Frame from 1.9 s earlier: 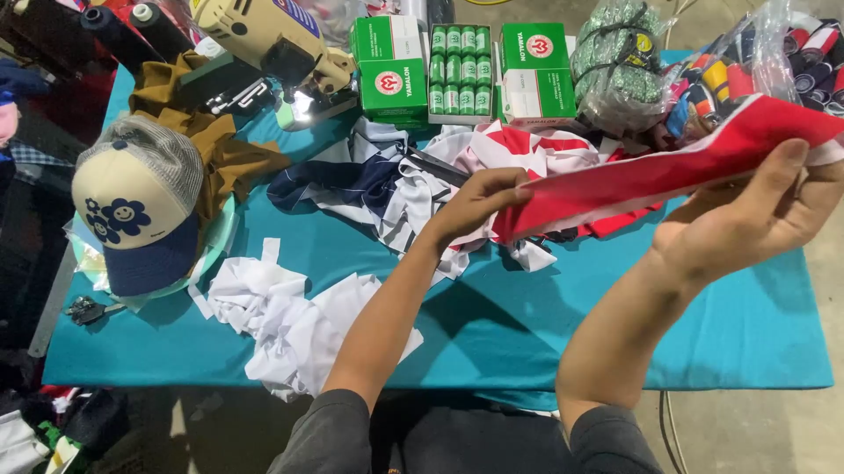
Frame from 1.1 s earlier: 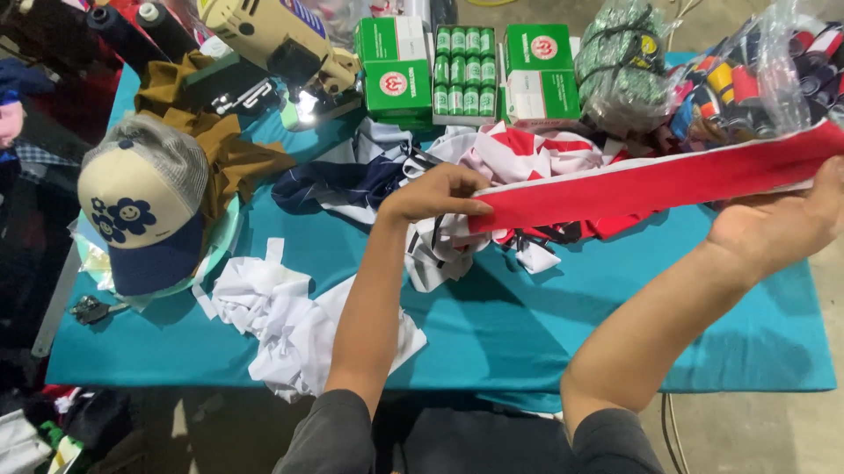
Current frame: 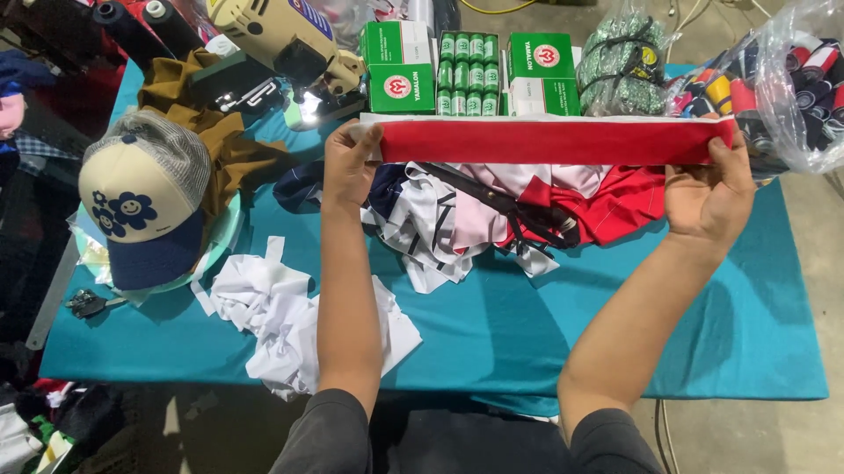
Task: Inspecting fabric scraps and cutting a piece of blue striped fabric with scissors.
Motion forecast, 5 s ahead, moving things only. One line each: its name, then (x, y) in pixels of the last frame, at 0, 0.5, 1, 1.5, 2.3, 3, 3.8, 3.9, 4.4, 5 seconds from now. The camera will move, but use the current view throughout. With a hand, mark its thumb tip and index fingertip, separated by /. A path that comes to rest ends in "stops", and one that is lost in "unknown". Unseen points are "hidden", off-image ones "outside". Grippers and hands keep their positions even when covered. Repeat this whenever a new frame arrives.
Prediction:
red and white fabric strip: (547, 140) (552, 140) (542, 133) (535, 130) (477, 179) (500, 171) (520, 167) (528, 154) (513, 141) (505, 172)
left hand: (375, 130)/(372, 131) (375, 128)/(381, 120) (371, 116)/(365, 120) (349, 111)/(354, 113) (483, 155)/(452, 155) (505, 177)/(496, 165) (497, 147)/(496, 131) (514, 170)/(507, 128) (532, 169)/(517, 107) (490, 154)/(509, 137)
right hand: (712, 144)/(727, 121) (719, 146)/(726, 133) (708, 142)/(720, 135) (712, 134)/(718, 130) (497, 173)/(491, 155) (513, 173)/(508, 157) (533, 154)/(530, 144) (545, 151)/(538, 149) (502, 164)/(512, 140) (522, 158)/(521, 148)

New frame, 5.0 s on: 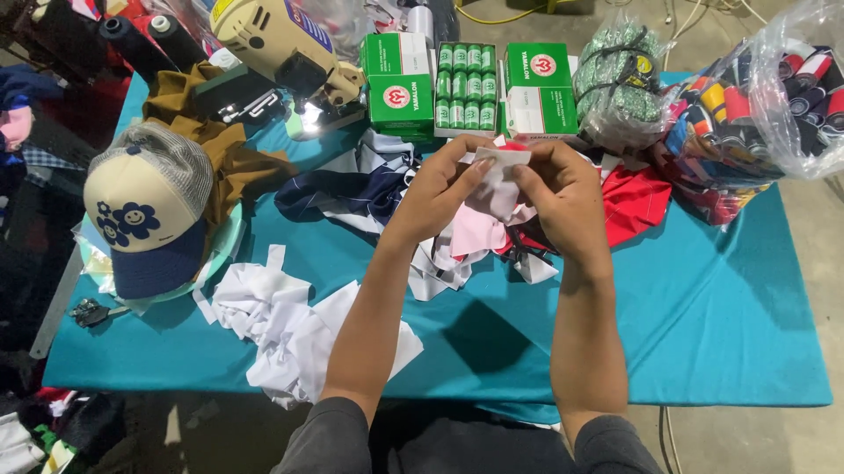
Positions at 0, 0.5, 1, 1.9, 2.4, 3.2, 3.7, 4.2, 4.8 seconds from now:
red and white fabric strip: (498, 182) (497, 186) (492, 192) (505, 186) (501, 188) (510, 203) (506, 203) (511, 196) (519, 197)
left hand: (483, 165)/(501, 148) (469, 159)/(482, 161) (489, 171)/(491, 161) (493, 164)/(502, 148) (475, 163)/(487, 152) (496, 187)/(507, 174) (492, 190)/(500, 167) (493, 180)/(500, 160) (510, 188)/(513, 166)
right hand: (514, 168)/(513, 158) (529, 155)/(517, 160) (513, 173)/(509, 156) (524, 163)/(523, 152) (531, 172)/(527, 164) (523, 184)/(525, 173) (520, 181)/(527, 170) (530, 175)/(532, 170) (536, 184)/(538, 172)

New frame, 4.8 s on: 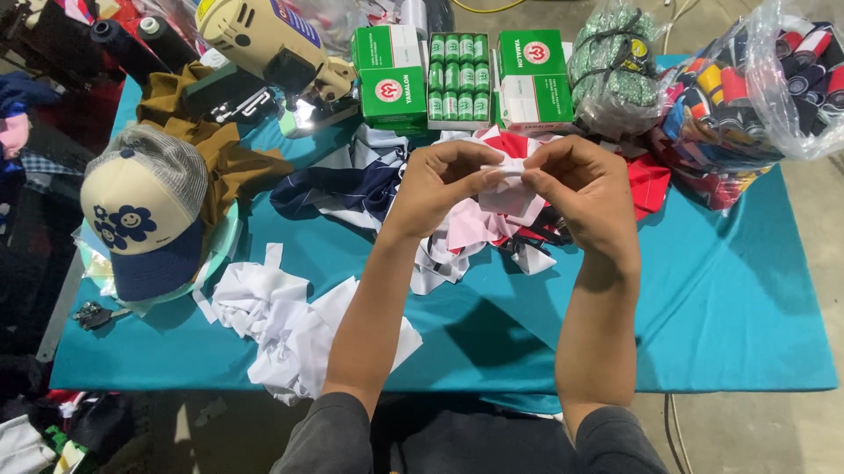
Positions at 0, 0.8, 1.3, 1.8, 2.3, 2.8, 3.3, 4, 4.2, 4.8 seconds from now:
right hand: (525, 175)/(527, 163) (528, 174)/(528, 163) (510, 177)/(515, 157) (510, 178)/(515, 160) (516, 176)/(522, 167) (514, 172)/(513, 162) (517, 168)/(516, 154) (516, 161)/(514, 146) stops

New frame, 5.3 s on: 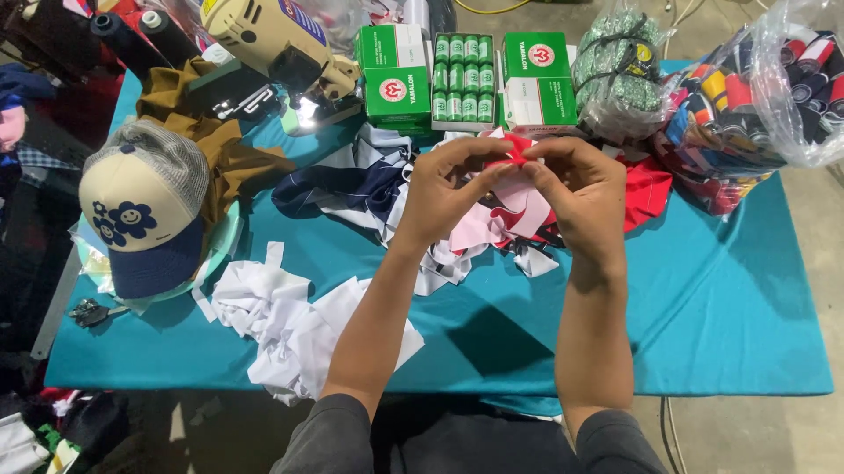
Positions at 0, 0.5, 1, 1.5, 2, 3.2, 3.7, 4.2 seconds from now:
right hand: (524, 164)/(525, 149) (529, 155)/(548, 118) (533, 166)/(520, 118) (524, 166)/(523, 146) (528, 162)/(526, 148) (526, 160)/(528, 143) (522, 162)/(531, 120) (524, 177)/(525, 100)

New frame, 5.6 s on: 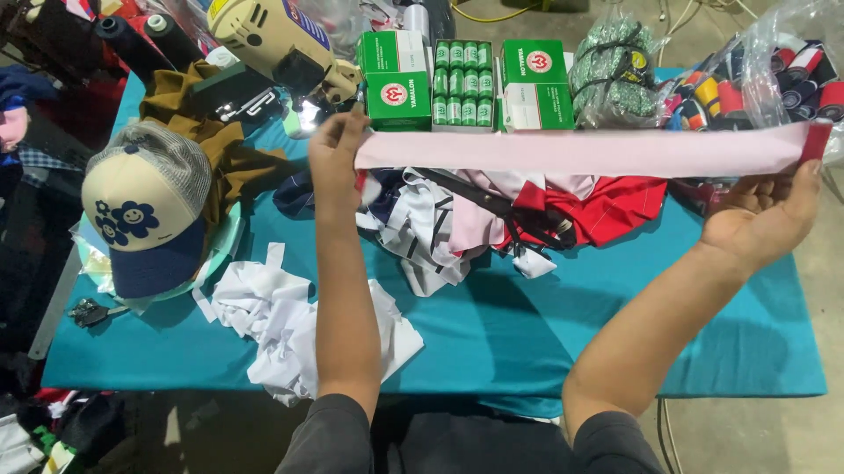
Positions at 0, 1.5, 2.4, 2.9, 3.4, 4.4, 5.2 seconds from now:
red and white fabric strip: (587, 153) (479, 173) (426, 201) (509, 198) (508, 192) (513, 177) (521, 168)
left hand: (358, 112)/(365, 122) (338, 107)/(334, 100) (385, 119)/(377, 108) (521, 199)/(527, 181) (517, 194)/(521, 169) (508, 186)/(515, 164) (514, 176)/(516, 146)
right hand: (807, 167)/(805, 158) (540, 218)/(545, 213) (701, 138)/(697, 153) (548, 171)/(501, 158) (522, 181)/(521, 162) (526, 173)/(519, 158) (532, 158)/(525, 142)

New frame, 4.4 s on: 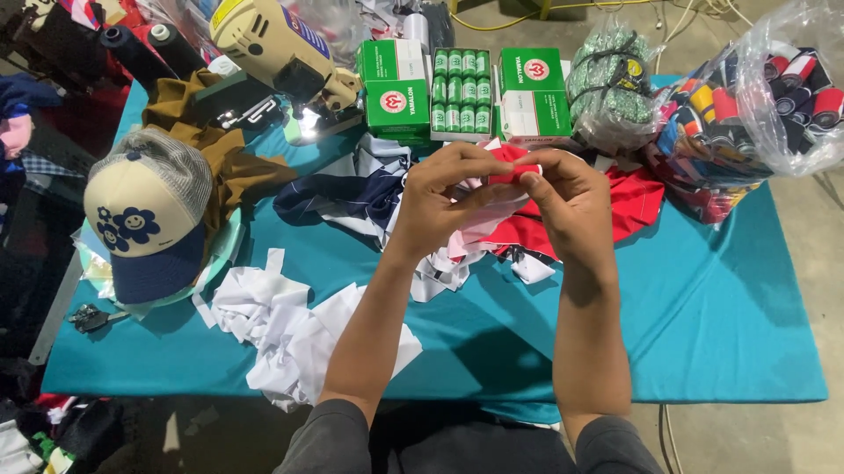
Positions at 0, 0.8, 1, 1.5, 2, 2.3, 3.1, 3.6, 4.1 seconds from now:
left hand: (502, 190)/(508, 168) (509, 180)/(511, 151) (504, 179)/(509, 152) (494, 185)/(504, 165) (499, 183)/(508, 154) (504, 186)/(512, 151) (502, 185)/(512, 147) (498, 178)/(507, 150) (497, 182)/(507, 158)
right hand: (521, 177)/(514, 163) (526, 163)/(519, 147) (527, 163)/(521, 146) (542, 169)/(529, 152) (524, 175)/(526, 148) (514, 180)/(518, 158) (513, 180)/(515, 160) (512, 175)/(514, 152) (509, 177)/(509, 146)

